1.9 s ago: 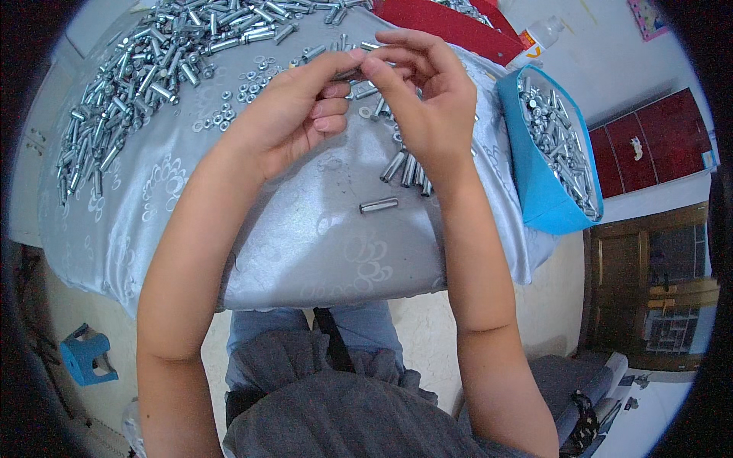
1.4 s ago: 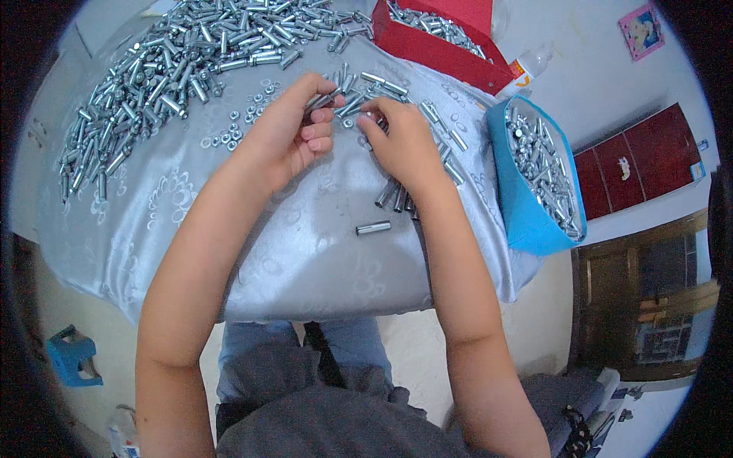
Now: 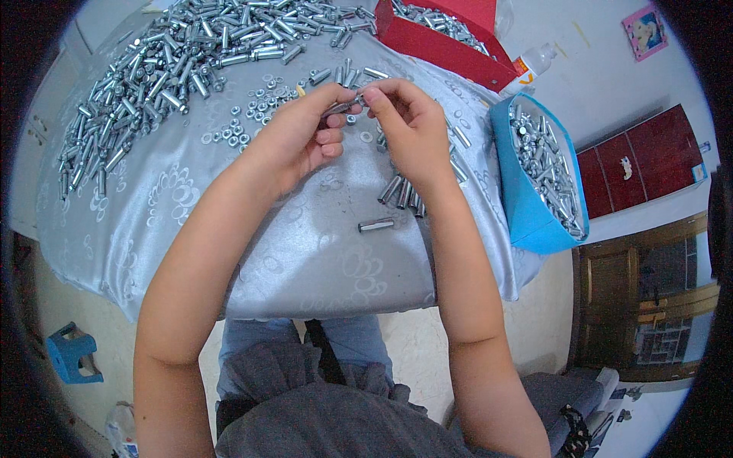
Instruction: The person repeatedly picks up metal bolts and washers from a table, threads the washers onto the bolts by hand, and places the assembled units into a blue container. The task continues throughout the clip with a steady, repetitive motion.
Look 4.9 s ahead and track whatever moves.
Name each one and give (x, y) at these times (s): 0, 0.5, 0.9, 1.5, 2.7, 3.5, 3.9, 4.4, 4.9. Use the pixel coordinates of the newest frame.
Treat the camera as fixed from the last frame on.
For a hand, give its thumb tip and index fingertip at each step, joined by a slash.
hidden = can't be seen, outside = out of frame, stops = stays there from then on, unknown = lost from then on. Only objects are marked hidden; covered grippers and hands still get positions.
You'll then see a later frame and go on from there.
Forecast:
steel hex nut: (352, 119) (352, 119) (352, 119) (347, 118) (365, 117) (363, 101) (364, 107) (357, 110) (368, 109)
left hand: (349, 92)/(355, 108) (346, 89)/(348, 102) (352, 80)/(355, 98) (340, 83)/(350, 102) (353, 103)/(343, 119) (349, 85)/(337, 103) (351, 84)/(335, 104) (354, 89)/(340, 107) (362, 84)/(348, 103)
right hand: (373, 94)/(366, 95) (367, 100)/(364, 97) (368, 93)/(364, 91) (350, 127)/(358, 116) (372, 115)/(358, 110) (359, 120)/(365, 110) (363, 124)/(374, 97) (367, 123)/(374, 94) (369, 123)/(374, 109)

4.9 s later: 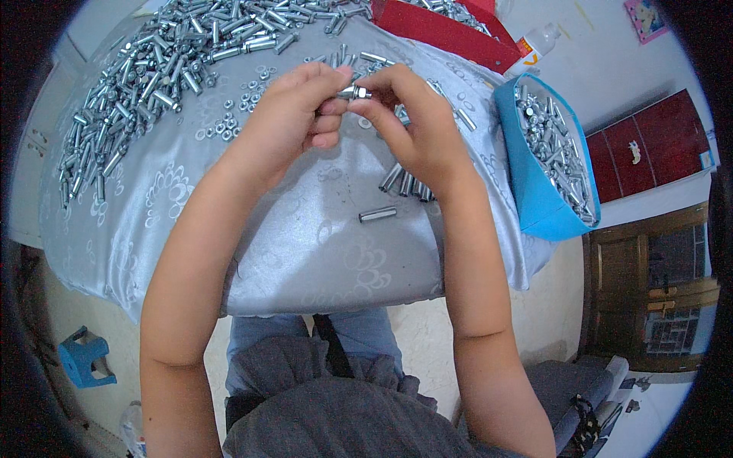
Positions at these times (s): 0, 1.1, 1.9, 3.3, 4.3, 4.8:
steel expansion bolt with sleeve: (348, 93) (322, 136) hidden hidden hidden hidden
left hand: (354, 67)/(341, 88) (347, 132)/(333, 148) (299, 65)/(293, 39) (354, 82)/(333, 39) (368, 116)/(371, 32) (372, 90)/(349, 20)
right hand: (364, 107)/(369, 93) (433, 48)/(404, 72) (386, 93)/(386, 88) (393, 72)/(391, 59) (400, 78)/(396, 61) (396, 71)/(393, 68)

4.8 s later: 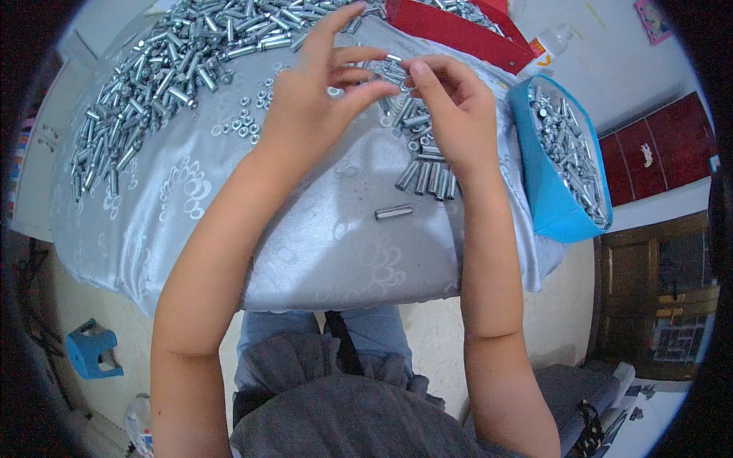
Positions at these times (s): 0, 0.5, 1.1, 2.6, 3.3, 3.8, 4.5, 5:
steel expansion bolt with sleeve: (399, 78) (366, 94) (353, 79) (280, 35) (255, 95) (245, 95) (248, 86) (252, 91)
flat steel washer: hidden hidden (399, 118) (389, 114) (260, 86) (260, 85) hidden hidden
left hand: (387, 89)/(363, 20) (387, 62)/(375, 94) (355, 50)/(359, 93) (272, 18)/(281, 52) (251, 76)/(255, 99) (241, 67)/(247, 96) (250, 61)/(252, 91) (260, 64)/(260, 96)
right hand: (410, 70)/(407, 67) (384, 93)/(386, 109) (390, 127)/(396, 118) (391, 121)/(401, 112) (271, 88)/(270, 76) (260, 96)/(266, 84) (302, 103)/(302, 85) (297, 106)/(297, 94)

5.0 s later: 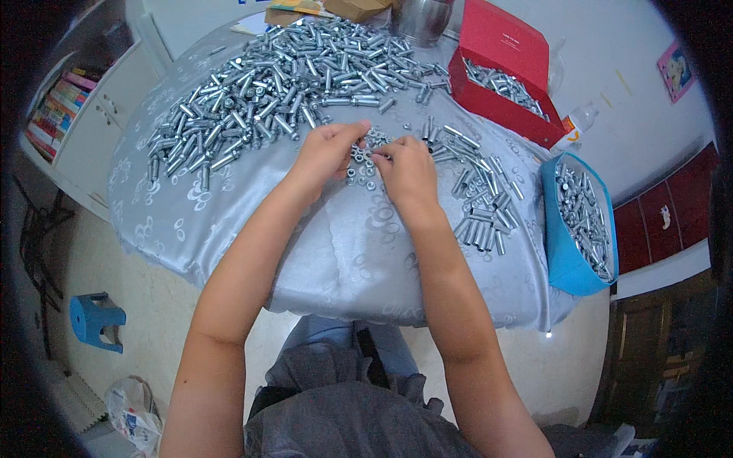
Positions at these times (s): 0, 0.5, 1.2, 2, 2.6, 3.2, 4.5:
steel hex nut: hidden (371, 185) (371, 185) (371, 184) (375, 146) stops
left hand: (366, 122)/(360, 147) (360, 121)/(359, 141) (354, 117)/(353, 134) (353, 117)/(353, 136) (371, 134)/(365, 151) (377, 130)/(375, 155) (366, 133)/(365, 151)
right hand: (380, 159)/(381, 149) (370, 131)/(363, 128) (362, 135)/(361, 134) (374, 192)/(381, 179) (378, 147)/(378, 146) (380, 142)/(377, 140) (380, 142)/(378, 138)

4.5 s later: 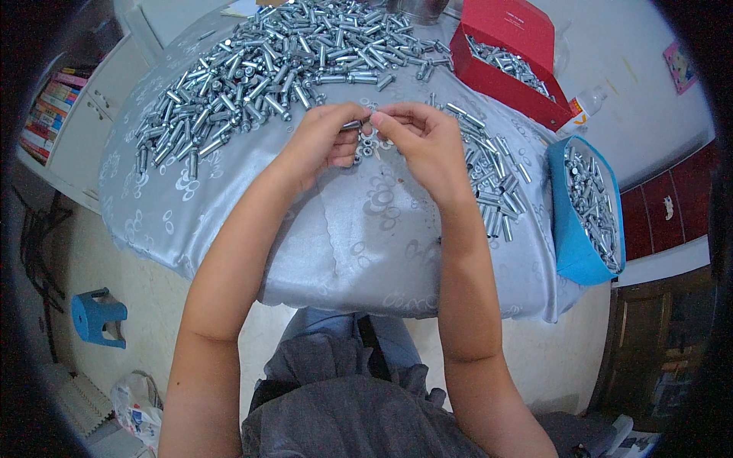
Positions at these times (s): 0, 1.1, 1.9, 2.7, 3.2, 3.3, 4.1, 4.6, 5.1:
steel hex nut: (370, 119) (370, 117) (370, 124) (372, 131) (368, 134) (369, 130) (374, 125) hidden hidden
left hand: (363, 111)/(363, 130) (357, 91)/(357, 107) (361, 94)/(362, 110) (364, 98)/(360, 115) (360, 98)/(363, 114) (360, 96)/(364, 113) (365, 105)/(362, 123) (274, 50)/(314, 63) (336, 82)/(322, 68)
right hand: (378, 120)/(377, 116) (375, 119)/(373, 122) (374, 132)/(384, 118) (373, 140)/(382, 127) (360, 137)/(370, 133) (359, 137)/(369, 135) (401, 94)/(393, 126) (462, 87)/(450, 102) (461, 116)/(458, 117)

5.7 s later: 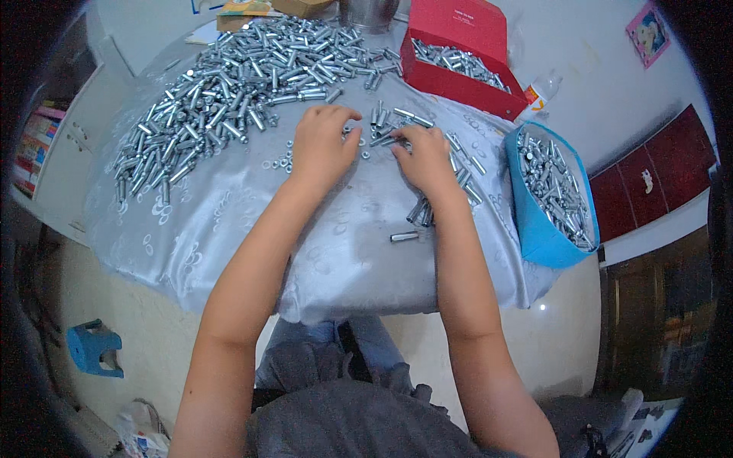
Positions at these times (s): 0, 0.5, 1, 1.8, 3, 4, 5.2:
bare steel bolt: (386, 139) (391, 140) (410, 134) (411, 120) (397, 134) (342, 114) (361, 125)
left hand: (356, 131)/(356, 118) (375, 157)/(385, 135) (386, 139)/(379, 132) (386, 140)/(382, 132) (375, 147)/(372, 132) (342, 109)/(336, 96) (358, 121)/(359, 118)
right hand: (399, 150)/(397, 138) (397, 151)/(399, 142) (414, 125)/(407, 120) (416, 129)/(414, 119) (406, 134)/(404, 128) (410, 149)/(409, 143) (383, 134)/(385, 129)

